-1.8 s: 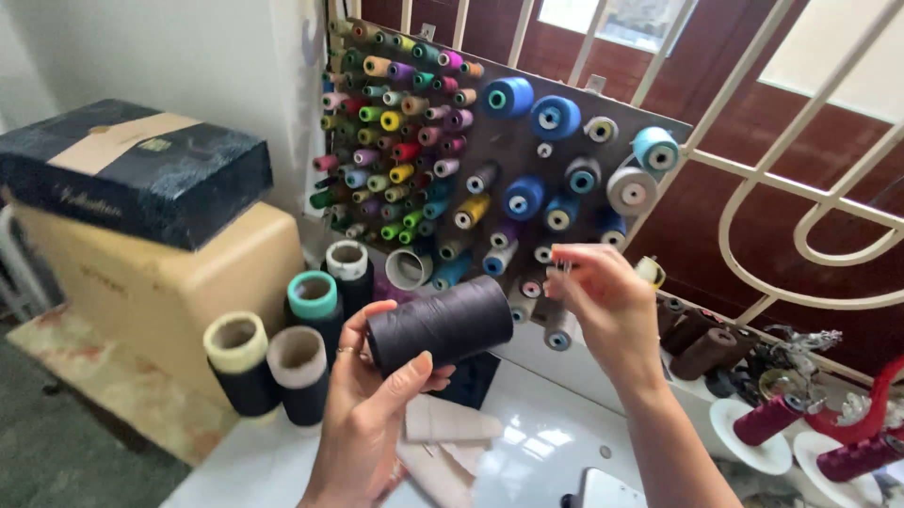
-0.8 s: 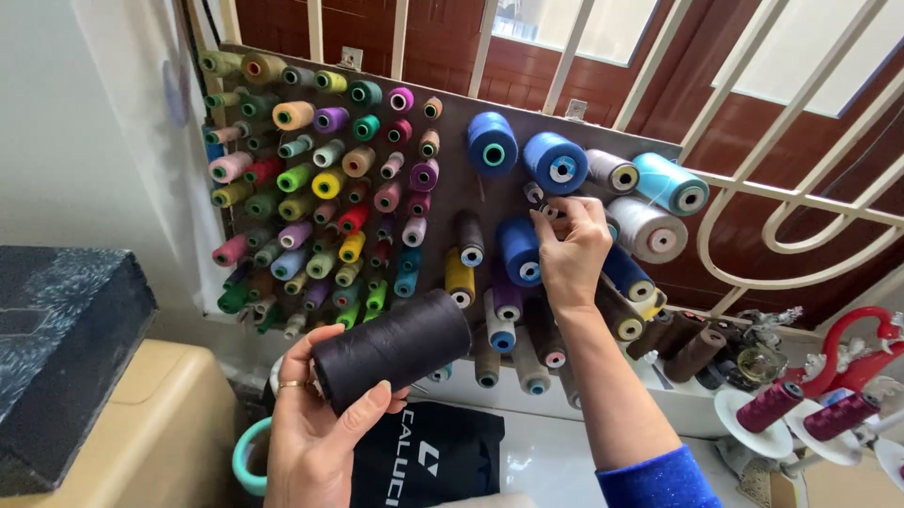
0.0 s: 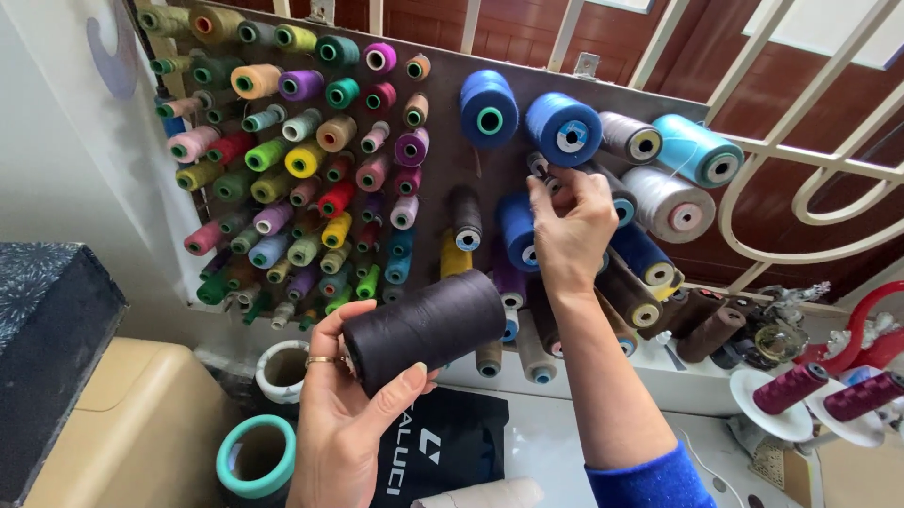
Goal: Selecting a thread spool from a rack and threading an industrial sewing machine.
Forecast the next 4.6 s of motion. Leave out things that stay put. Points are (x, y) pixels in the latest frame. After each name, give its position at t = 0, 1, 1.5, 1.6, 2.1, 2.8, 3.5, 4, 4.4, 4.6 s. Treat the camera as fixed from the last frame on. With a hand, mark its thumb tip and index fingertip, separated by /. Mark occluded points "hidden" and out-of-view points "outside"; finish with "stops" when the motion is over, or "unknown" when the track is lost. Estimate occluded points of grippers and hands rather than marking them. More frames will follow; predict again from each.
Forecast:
large black thread cone: (422, 330) (421, 299) (422, 288) (416, 286) (422, 292) (429, 299) (443, 304) (440, 300) (447, 302) (449, 303)
metal bobbin with black thread: (551, 183) hidden hidden hidden (529, 174) (536, 185) (553, 199) (536, 185) (535, 178) (535, 175)
left hand: (416, 371)/(374, 311) (405, 328)/(365, 278) (393, 302)/(362, 264) (384, 297)/(355, 261) (390, 307)/(360, 268) (402, 311)/(367, 272) (419, 322)/(382, 275) (419, 320)/(380, 273) (428, 321)/(388, 273) (430, 322)/(392, 275)
right hand: (538, 176)/(543, 171) (514, 176)/(544, 163) (519, 164)/(535, 161) (513, 162)/(541, 156) (515, 171)/(516, 172) (518, 187)/(528, 166) (533, 202)/(550, 186) (519, 185)/(529, 170) (512, 173)/(528, 176) (513, 172)/(528, 172)

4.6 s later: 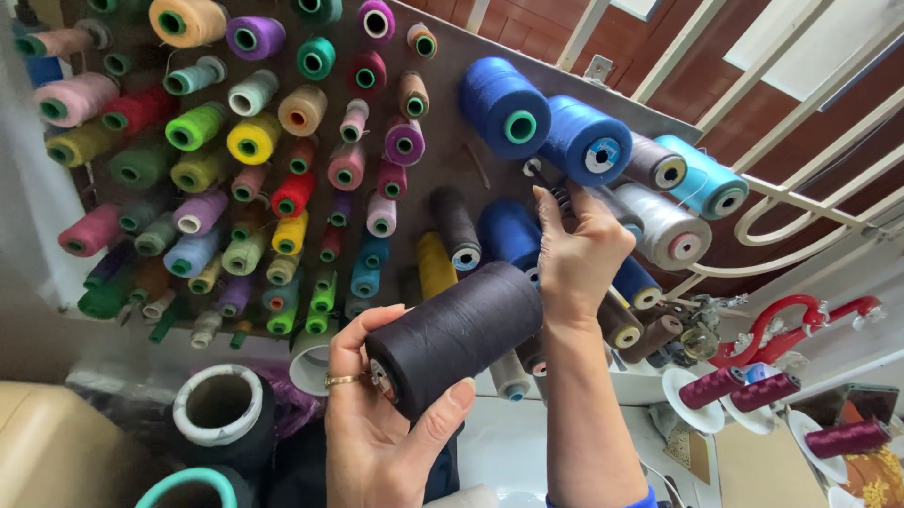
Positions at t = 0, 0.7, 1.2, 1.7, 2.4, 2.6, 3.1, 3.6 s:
large black thread cone: (453, 339) (466, 354) (463, 370) (475, 321) (553, 223) (557, 223) (537, 203) (537, 203)
left hand: (466, 390)/(401, 316) (487, 442)/(410, 351) (507, 472)/(415, 373) (544, 402)/(464, 320) (561, 262)/(603, 213) (581, 258)/(605, 203) (581, 252)/(610, 221) unknown
right hand: (536, 188)/(552, 190) (539, 189)/(546, 192) (560, 188)/(572, 198) (539, 202)/(542, 172) (629, 371)/(606, 351) (622, 379)/(599, 359) (666, 420)/(647, 403) (733, 503)/(719, 485)

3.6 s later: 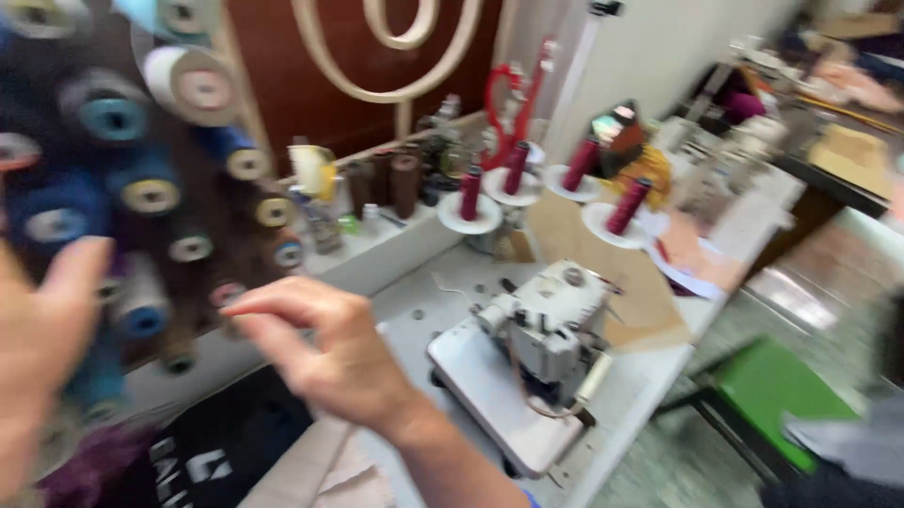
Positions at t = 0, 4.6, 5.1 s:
right hand: (241, 321)/(225, 314) (659, 247)/(672, 247) (674, 240)/(663, 234)

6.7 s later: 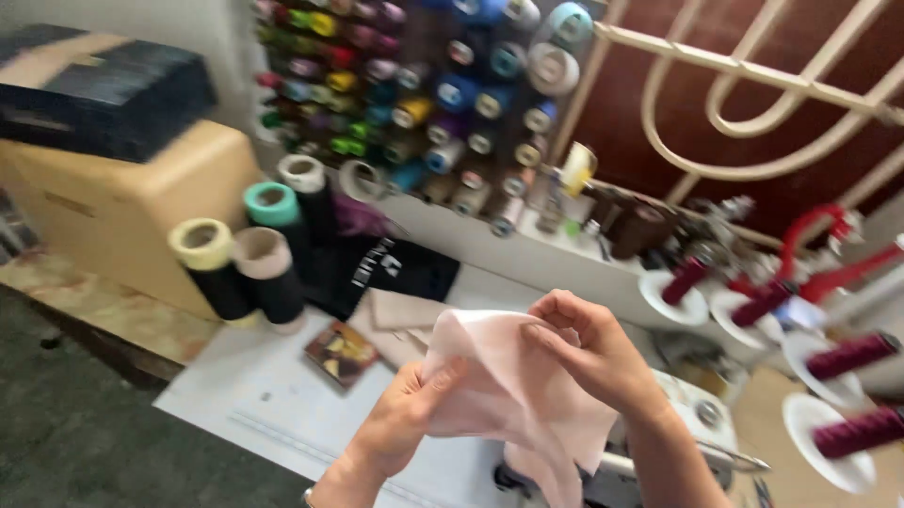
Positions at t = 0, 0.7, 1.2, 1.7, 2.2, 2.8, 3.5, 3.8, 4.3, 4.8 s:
pale pink fabric piece: (516, 388) (353, 223) (277, 92) (205, 32) (210, 22) (227, 25) (222, 22) stops
slim pink thread spool with green ends: hidden hidden hidden outside outside outside (265, 42) (250, 37) (246, 40) (257, 51)
left hand: (462, 365)/(486, 387) (378, 209)/(387, 219) (314, 78)/(325, 94) (243, 14)/(251, 33) outside outside (251, 43)/(255, 41) (239, 43)/(236, 33) stops
right hand: (528, 327)/(529, 332) (408, 222)/(413, 225) (341, 135)/(335, 149) (276, 49)/(272, 64) (268, 29)/(269, 41) (281, 39)/(282, 49) (269, 45)/(267, 56) (267, 56)/(263, 64) (267, 59)/(262, 68) (266, 50)/(260, 61)

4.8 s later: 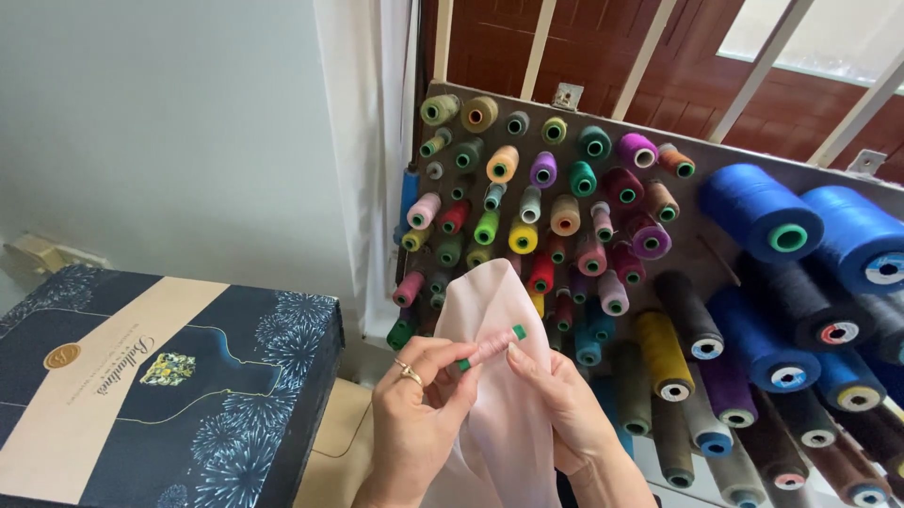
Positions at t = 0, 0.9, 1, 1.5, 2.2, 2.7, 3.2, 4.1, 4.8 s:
pale pink fabric piece: (497, 392) (507, 393) (505, 390) (509, 391) (517, 397) (511, 393) (512, 393) (499, 391) (508, 387)
slim pink thread spool with green ends: (490, 347) (514, 341) (516, 338) (512, 337) (519, 346) (523, 346) (524, 346) (515, 357) (520, 355)
left hand: (475, 365)/(477, 354) (461, 318)/(466, 310) (460, 310)/(467, 302) (495, 355)/(493, 340) (518, 368)/(513, 350) (476, 323)/(486, 318) (467, 322)/(478, 314) (421, 191)/(431, 182) (415, 186)/(430, 188)
right hand: (509, 347)/(484, 352) (524, 336)/(502, 351) (525, 332)/(498, 352) (524, 333)/(503, 344) (528, 339)/(508, 354) (533, 338)/(509, 360) (533, 338)/(511, 361) (524, 344)/(503, 369) (529, 344)/(507, 370)

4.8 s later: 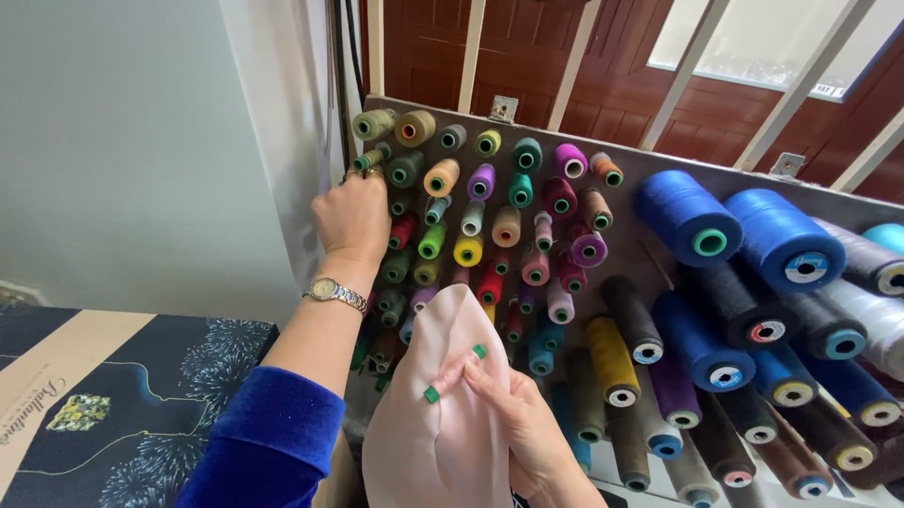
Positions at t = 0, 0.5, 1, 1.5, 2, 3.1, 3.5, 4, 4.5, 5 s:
pale pink fabric piece: (441, 406) (444, 412) (439, 421) (442, 420) (472, 469) hidden hidden hidden hidden hidden
slim pink thread spool with green ends: (455, 373) (460, 377) (455, 383) (459, 383) (490, 404) outside hidden hidden hidden outside
metal bobbin with pale thread: hidden hidden hidden (367, 199) (369, 279) hidden hidden hidden hidden hidden
left hand: (358, 202)/(375, 203) (358, 203)/(369, 199) (365, 207)/(366, 187) (359, 207)/(364, 190) (377, 284)/(365, 254) outside unknown
right hand: (462, 361)/(440, 389) (469, 366)/(445, 390) (463, 373)/(442, 397) (469, 372)/(446, 398) (499, 396)/(476, 423) outside unknown

